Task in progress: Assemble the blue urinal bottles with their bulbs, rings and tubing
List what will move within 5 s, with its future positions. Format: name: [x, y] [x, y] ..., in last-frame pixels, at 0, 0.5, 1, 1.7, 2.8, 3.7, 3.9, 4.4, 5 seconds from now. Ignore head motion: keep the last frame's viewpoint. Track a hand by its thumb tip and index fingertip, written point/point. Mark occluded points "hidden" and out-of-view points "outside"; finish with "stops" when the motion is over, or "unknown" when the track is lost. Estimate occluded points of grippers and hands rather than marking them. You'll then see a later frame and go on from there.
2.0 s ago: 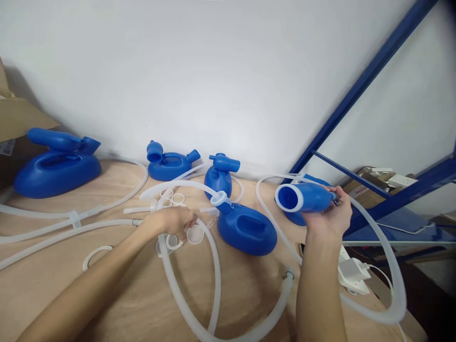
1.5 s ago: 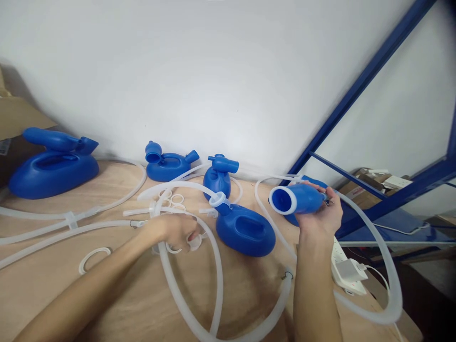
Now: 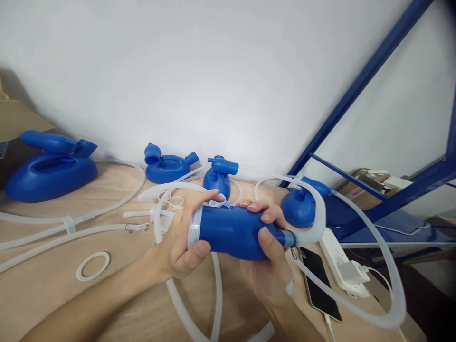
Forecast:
blue bulb with white rim: [234, 233] [236, 228] [229, 223] [248, 196] [249, 197] [249, 197] [246, 197] [233, 204] [230, 212]
translucent tube with cap: [320, 214] [288, 194] [285, 204] [297, 199] [304, 207] [294, 201] [296, 201] [300, 191] [316, 202]
translucent round lid: [194, 229] [209, 244] [207, 205] [224, 180] [222, 178] [227, 179] [226, 180] [203, 197] [196, 204]
left hand: [205, 245]/[215, 194] [229, 255]/[238, 214] [212, 197]/[217, 202] [223, 204]/[220, 202] [219, 199]/[212, 191] [219, 202]/[213, 193] [219, 204]/[215, 196] [216, 215]/[215, 169] [202, 211]/[214, 191]
right hand: [262, 228]/[263, 223] [247, 201]/[243, 202] [245, 202]/[241, 207] [275, 189]/[271, 187] [278, 199]/[274, 192] [276, 196]/[267, 190] [273, 197]/[265, 190] [258, 195]/[256, 189] [244, 213]/[254, 202]

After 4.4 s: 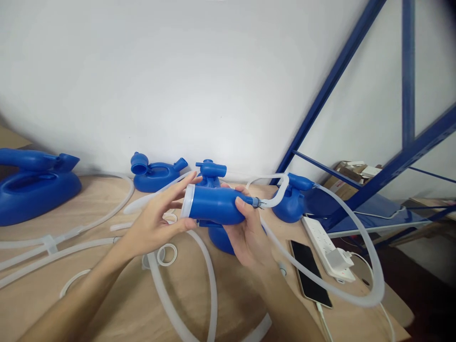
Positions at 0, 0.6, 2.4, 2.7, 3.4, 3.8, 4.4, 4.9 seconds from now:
blue bulb with white rim: [217, 205] [213, 214] [242, 213] [252, 190] [269, 183] [275, 181] [273, 185] [270, 184]
blue urinal bottle: [222, 237] [222, 237] [249, 242] [241, 209] [264, 206] [271, 205] [269, 206] [258, 208]
translucent tube with cap: [283, 187] [296, 197] [168, 195] [150, 180] [239, 126] [268, 107] [279, 106] [279, 106]
translucent round lid: [187, 201] [180, 209] [235, 228] [245, 210] [256, 187] [259, 180] [259, 185] [255, 184]
left hand: [201, 218]/[198, 174] [185, 215]/[201, 194] [248, 238]/[237, 213] [224, 225]/[227, 197] [187, 215]/[195, 198] [181, 223]/[188, 201] [184, 228]/[186, 211] [207, 238]/[219, 225]
right hand: [238, 194]/[238, 189] [226, 213]/[236, 202] [245, 231]/[246, 222] [254, 198]/[254, 194] unknown

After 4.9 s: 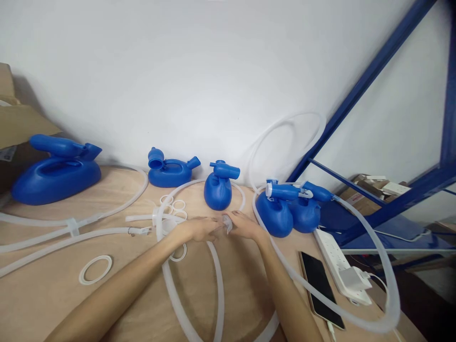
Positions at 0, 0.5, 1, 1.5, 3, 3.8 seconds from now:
translucent tube with clip: [177, 300] [178, 299] [178, 295] [188, 283] [25, 272] [25, 272]
left hand: [216, 239]/[228, 227] [180, 208]/[180, 192] [171, 203]/[175, 186] [188, 176]/[186, 164] [133, 201]/[130, 196] [166, 212]/[165, 207]
right hand: [230, 234]/[222, 214] [265, 198]/[258, 184] [260, 198]/[251, 188] [258, 191]/[250, 184] [198, 222]/[185, 205] [219, 190]/[225, 185]

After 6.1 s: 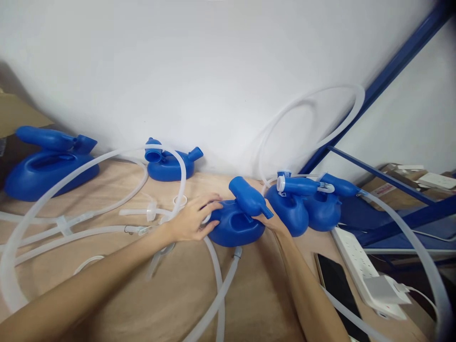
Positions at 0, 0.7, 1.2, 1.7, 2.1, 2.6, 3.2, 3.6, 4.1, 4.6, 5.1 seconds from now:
blue urinal bottle: [234, 226] [236, 226] [238, 230] [235, 232] [234, 232] [234, 233] [234, 237] [232, 237] [235, 219] stops
blue bulb: hidden hidden [253, 202] [246, 200] [242, 200] [243, 203] [245, 202] [240, 199] [246, 184] stops
translucent tube with clip: [21, 228] [21, 228] [21, 228] [21, 228] [21, 228] [21, 228] [21, 228] [21, 228] [21, 228] [21, 228] outside
translucent tube with cap: [217, 271] [217, 271] [217, 271] [217, 271] [217, 271] [217, 271] [217, 271] [217, 271] [217, 271] [204, 269] [221, 273]
small white ring: [207, 218] [205, 218] [205, 218] [200, 218] [200, 217] [199, 221] [200, 229] [201, 228] [205, 194] stops
left hand: [218, 220]/[224, 207] [223, 197]/[220, 207] [224, 189]/[219, 198] [231, 169]/[235, 182] [229, 171]/[235, 184] [231, 176]/[236, 180] [235, 178]/[239, 189] [224, 176]/[223, 187] [154, 213]/[151, 199] [155, 206]/[152, 198] [177, 189]/[177, 181]

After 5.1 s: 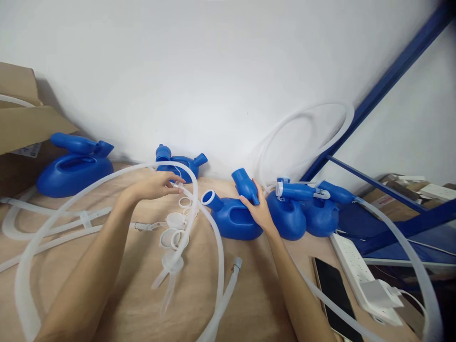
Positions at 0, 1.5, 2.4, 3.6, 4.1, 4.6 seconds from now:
translucent tube with clip: [46, 226] [96, 185] stops
translucent tube with cap: [221, 261] [219, 260] hidden [170, 270] [180, 270] [177, 275]
left hand: [184, 190]/[183, 184] [205, 209]/[197, 208] unknown

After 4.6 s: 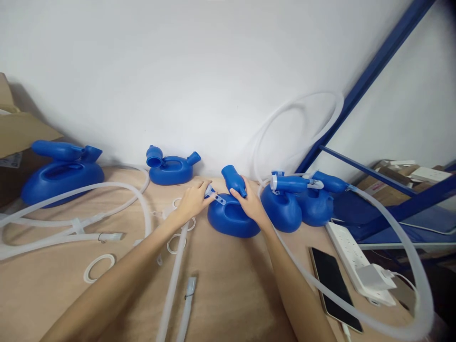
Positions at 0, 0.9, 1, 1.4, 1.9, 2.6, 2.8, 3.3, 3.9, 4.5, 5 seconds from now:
translucent tube with cap: [174, 277] [178, 272] [178, 272] [183, 275] [192, 277] [181, 277] [182, 278] [177, 279] [165, 280] stops
left hand: [216, 193]/[214, 182] [216, 197]/[220, 196] [218, 198]/[219, 197] [220, 197]/[219, 197] [218, 198]/[219, 198] [218, 200]/[217, 198] [218, 200]/[220, 197] [217, 200]/[218, 199] [178, 199]/[181, 195] [160, 217]/[162, 205] unknown
right hand: [232, 189]/[240, 173] [232, 190]/[242, 174] [232, 190]/[242, 174] [231, 191]/[242, 174] [231, 192]/[241, 174] [230, 192]/[240, 174] [230, 192]/[240, 174] [231, 192]/[240, 174] [236, 188]/[242, 176] [246, 183]/[245, 174] [244, 185]/[241, 174]

